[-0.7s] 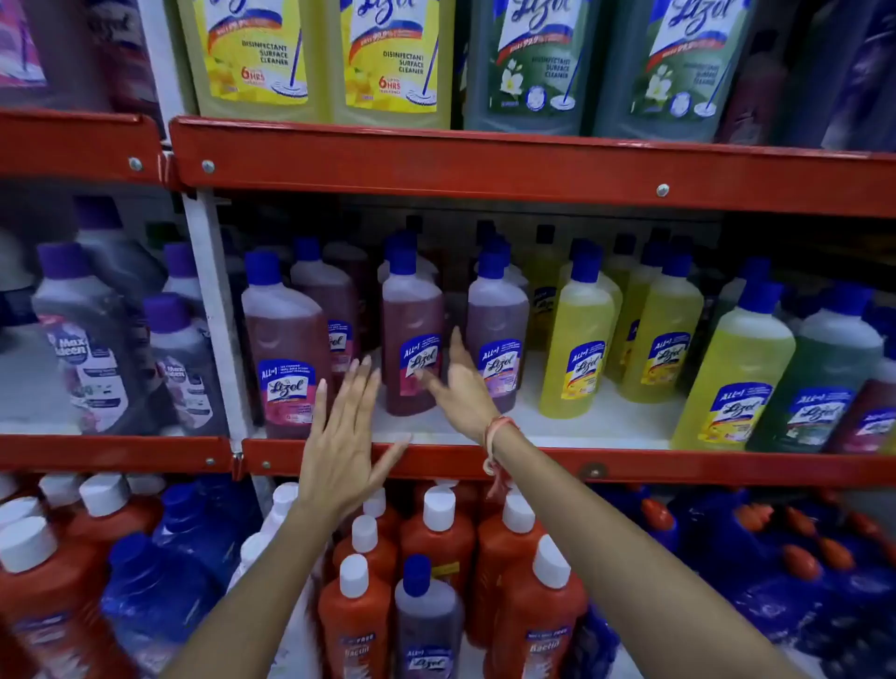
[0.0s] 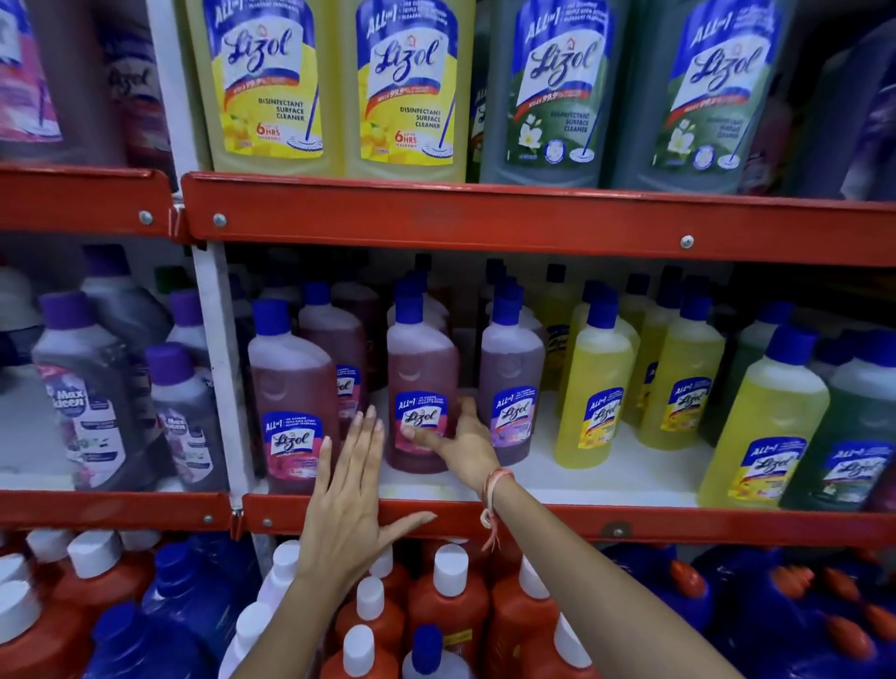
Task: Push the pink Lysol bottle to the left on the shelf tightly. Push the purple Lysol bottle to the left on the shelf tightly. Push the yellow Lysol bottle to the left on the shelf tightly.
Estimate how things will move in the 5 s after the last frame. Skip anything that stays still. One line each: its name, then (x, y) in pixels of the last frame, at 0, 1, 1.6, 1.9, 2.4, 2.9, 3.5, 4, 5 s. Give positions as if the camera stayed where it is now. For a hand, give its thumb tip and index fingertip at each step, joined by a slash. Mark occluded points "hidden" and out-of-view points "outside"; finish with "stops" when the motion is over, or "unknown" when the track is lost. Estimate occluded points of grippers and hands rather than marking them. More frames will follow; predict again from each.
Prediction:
pink Lizol bottle: (421, 388) (429, 416) stops
purple Lizol bottle: (510, 385) (510, 385) (508, 394) (520, 414) (527, 419) stops
yellow Lizol bottle: (594, 389) (594, 389) (594, 389) (594, 389) (594, 389) (594, 391) (613, 408) (627, 420) (629, 420)
left hand: (431, 507)/(375, 426) (415, 511)/(366, 473) (417, 510)/(365, 473) (416, 511)/(364, 474) (419, 520)/(366, 480) (419, 518)/(367, 469) (420, 520)/(363, 473) (421, 519)/(362, 498) (386, 472)/(388, 429)
right hand: (405, 432)/(444, 406) (497, 427)/(530, 396) (498, 430)/(520, 402) (511, 456)/(522, 426) (550, 444)/(554, 423) (583, 426)/(607, 398) (606, 446)/(612, 421) (617, 474)/(630, 439) (434, 482)/(448, 456)

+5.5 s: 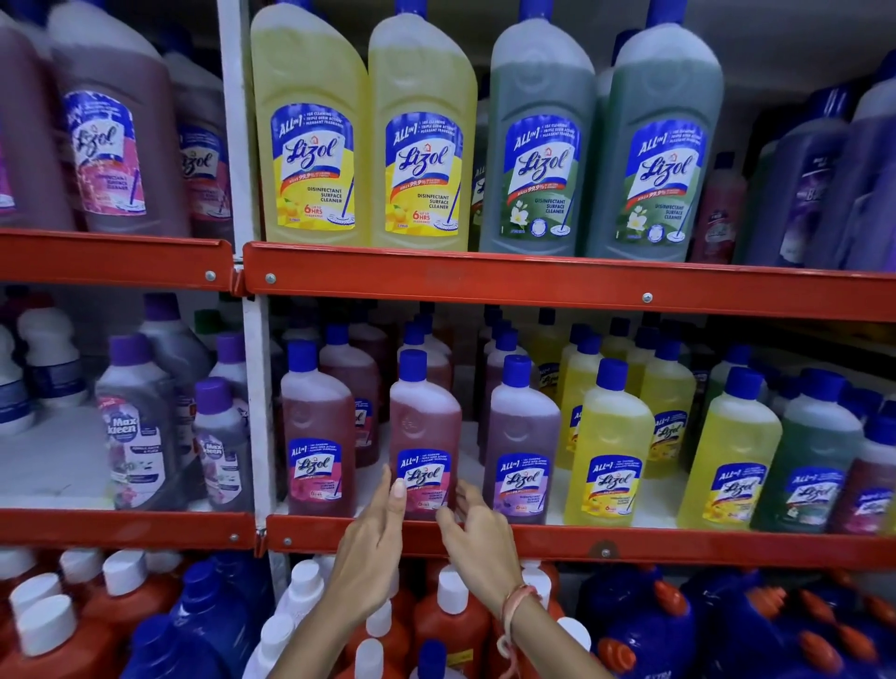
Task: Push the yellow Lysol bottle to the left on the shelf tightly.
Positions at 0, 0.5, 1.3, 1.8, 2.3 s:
yellow Lizol bottle: (609, 448) (609, 448) (609, 448) (609, 448) (627, 447)
left hand: (404, 483)/(399, 453) (491, 487)/(482, 459) (503, 473)/(507, 462) (605, 481)/(585, 460) (611, 470)/(634, 474)
right hand: (434, 500)/(447, 475) (537, 505)/(561, 473) (541, 514)/(547, 466) (628, 499)/(659, 463) (637, 503)/(657, 458)

